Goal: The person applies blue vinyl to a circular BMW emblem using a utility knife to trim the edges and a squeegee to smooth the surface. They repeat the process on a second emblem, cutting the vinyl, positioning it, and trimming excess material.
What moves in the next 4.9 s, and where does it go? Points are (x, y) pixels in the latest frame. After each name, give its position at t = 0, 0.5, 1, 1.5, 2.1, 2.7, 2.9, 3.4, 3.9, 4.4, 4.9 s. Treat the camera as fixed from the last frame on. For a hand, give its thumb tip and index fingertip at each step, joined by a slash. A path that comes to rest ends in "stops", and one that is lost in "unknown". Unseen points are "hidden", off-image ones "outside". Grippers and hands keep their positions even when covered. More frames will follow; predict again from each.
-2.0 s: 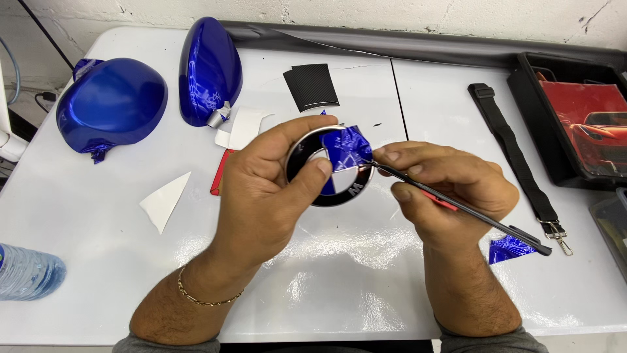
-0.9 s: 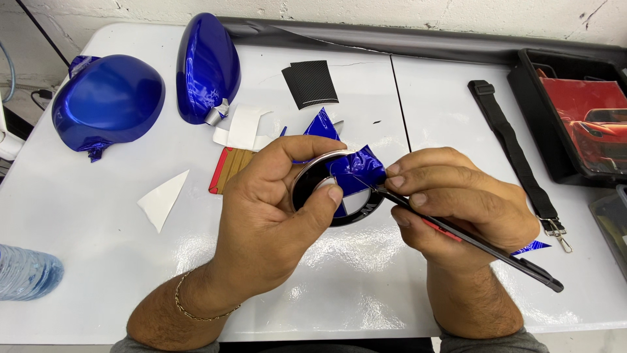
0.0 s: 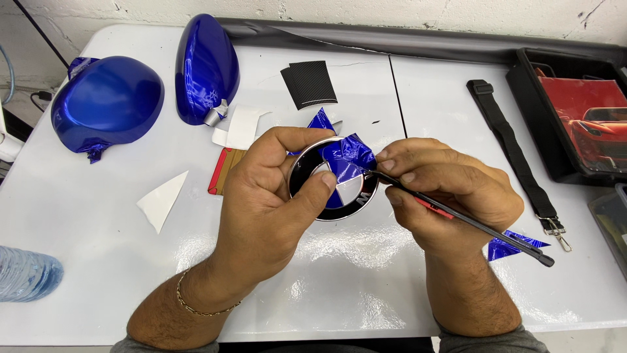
round BMW emblem: (333, 178) (333, 177) (333, 175) (332, 174) (331, 173) (333, 173) (336, 173) (336, 173) (345, 171) (346, 176) (339, 171)
black and red utility knife: (457, 216) (457, 216) (458, 216) (458, 218) (453, 219) (450, 225) (452, 226) (455, 227) (466, 185) (439, 173) (417, 188)
crinkled blue vinyl piece: (349, 156) (348, 153) (349, 152) (346, 150) (343, 148) (342, 149) (343, 150) (343, 149) (355, 150) (363, 164) (355, 158)
left hand: (333, 175)/(331, 137) (332, 173)/(328, 138) (331, 171)/(327, 139) (327, 170)/(324, 138) (326, 170)/(317, 138) (328, 171)/(316, 141) (328, 174)/(316, 143) (328, 173)/(317, 142) (341, 166)/(329, 131) (356, 177)/(349, 143) (350, 164)/(339, 131)
right hand: (383, 186)/(408, 186) (385, 186)/(409, 183) (385, 187)/(410, 185) (389, 190)/(412, 184) (392, 191)/(412, 185) (391, 193)/(413, 190) (392, 195)/(414, 187) (398, 198)/(417, 189) (464, 153)/(426, 138) (367, 168)/(403, 141) (370, 155)/(396, 187)

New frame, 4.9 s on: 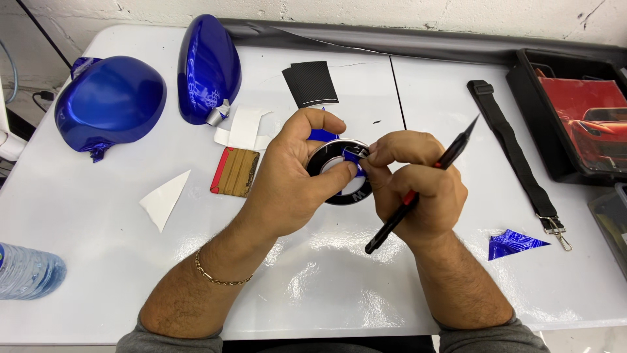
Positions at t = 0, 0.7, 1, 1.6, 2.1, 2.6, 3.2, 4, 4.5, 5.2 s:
round BMW emblem: (342, 172) (346, 168) (327, 145) (308, 143) (313, 145) (322, 150) (359, 138) (354, 124) (348, 133) (338, 170)
black and red utility knife: (421, 188) (452, 180) (490, 180) (527, 196) (536, 264) (535, 266) (450, 171) (419, 146) (459, 147) (479, 190)
crinkled blue vinyl piece: (361, 159) (383, 141) (423, 136) (471, 186) (516, 242) (515, 242) (517, 250) stops
left hand: (354, 164)/(342, 132) (354, 162)/(341, 129) (329, 137)/(311, 107) (306, 135)/(298, 110) (295, 135)/(305, 111) (302, 151)/(315, 116) (334, 154)/(337, 117) (336, 127)/(340, 114) (341, 135)/(341, 112) (343, 159)/(347, 159)
right hand: (373, 156)/(400, 187) (391, 150)/(451, 159) (440, 140)/(496, 156) (479, 181)/(515, 181) (514, 246)/(527, 252) (525, 246)/(532, 247) (396, 146)/(408, 110) (374, 121)/(387, 109) (449, 94)/(434, 76) (395, 176)/(415, 165)

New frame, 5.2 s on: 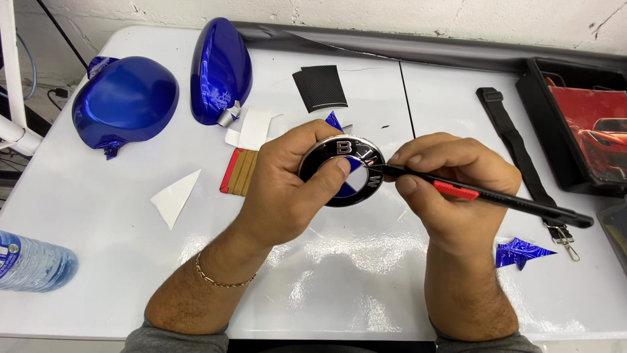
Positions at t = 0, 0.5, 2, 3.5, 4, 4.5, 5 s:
round BMW emblem: (342, 171) (338, 164) (334, 149) (330, 189) stops
black and red utility knife: (480, 194) (472, 182) (432, 137) (401, 186) (402, 190) (402, 187) (407, 183)
left hand: (346, 159)/(350, 160) (342, 153)/(345, 153) (339, 139)/(344, 136) (333, 182)/(339, 180) (332, 180)/(336, 176) (332, 178)/(336, 175) (329, 175)/(335, 171)
right hand: (397, 178)/(418, 168) (389, 165)/(407, 158) (379, 140)/(385, 129) (359, 184)/(364, 176) (355, 182)/(362, 175) (357, 182)/(363, 176) (371, 172)/(373, 170)

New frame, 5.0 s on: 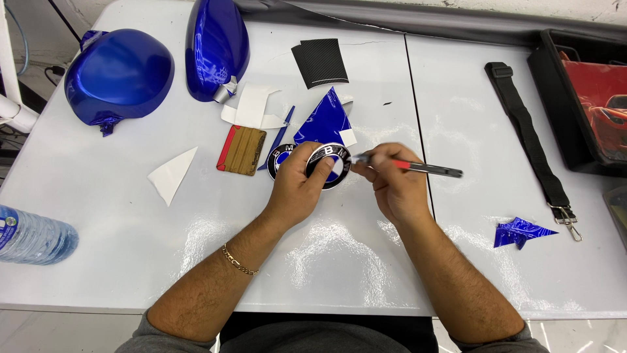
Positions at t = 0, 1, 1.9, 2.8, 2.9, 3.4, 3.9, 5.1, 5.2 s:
round BMW emblem: (328, 167) (350, 170) (341, 176) (340, 184) (342, 189) (351, 197) stops
black and red utility knife: (409, 166) (377, 183) (376, 183) (414, 152) (413, 150) (425, 147) (415, 146) (411, 135) (426, 139)
triangular blue vinyl sheet: (324, 124) (324, 124) (324, 124) (324, 124) (324, 124) (324, 124) (324, 127) (343, 147) (342, 146)
left hand: (327, 156)/(333, 153) (345, 189)/(352, 154) (330, 170)/(344, 153) (328, 174)/(336, 168) (331, 176)/(338, 173) (339, 189)/(335, 189) (317, 150)/(307, 141) (325, 172)/(332, 160) (327, 174)/(334, 161)
right hand: (371, 154)/(373, 152) (353, 168)/(369, 173) (351, 177)/(367, 175) (395, 154)/(407, 149) (395, 154)/(407, 147) (409, 145)/(421, 141) (396, 144)/(411, 141) (414, 139)/(421, 109) (424, 138)/(429, 110)

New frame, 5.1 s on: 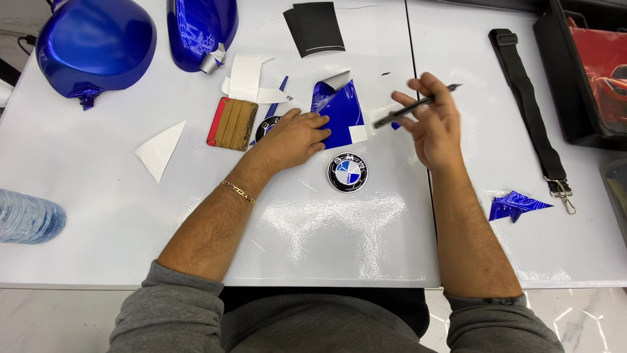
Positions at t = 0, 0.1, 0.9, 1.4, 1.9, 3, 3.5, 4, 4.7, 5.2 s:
round BMW emblem: (272, 131) (273, 132) (266, 124) stops
black and red utility knife: (414, 106) (429, 111) (372, 123) (377, 128) (375, 129) (375, 130) (381, 129) (387, 127) (390, 128) (390, 133)
triangular blue vinyl sheet: (342, 120) (342, 119) (340, 127) (331, 135) (329, 135) (331, 136) (333, 135) (333, 135) (344, 123) (346, 123)
right hand: (417, 110)/(425, 78) (428, 109)/(434, 79) (372, 130)/(361, 124) (354, 141)/(343, 137) (354, 143)/(342, 139) (358, 143)/(342, 139) (366, 142)/(349, 137) (372, 139)/(356, 135) (377, 133)/(361, 125) (377, 137)/(363, 127)

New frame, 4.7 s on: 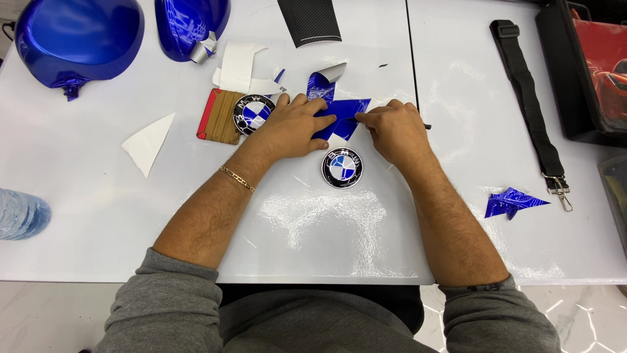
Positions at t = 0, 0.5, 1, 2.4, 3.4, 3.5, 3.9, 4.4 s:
black and red utility knife: (388, 122) (388, 128) (391, 135) (379, 137) (379, 133) (378, 133) (378, 135) (390, 138)
triangular blue vinyl sheet: (341, 117) (343, 116) (343, 117) (336, 109) stops
left hand: (327, 143)/(334, 120) (330, 145)/(334, 120) (330, 145)/(334, 120) (342, 141)/(327, 111) stops
right hand: (374, 127)/(358, 119) (375, 131)/(360, 121) (388, 137)/(374, 125) (377, 140)/(366, 130) (371, 134)/(365, 124) (372, 133)/(365, 125) (373, 134)/(366, 126) (367, 133)/(353, 118)

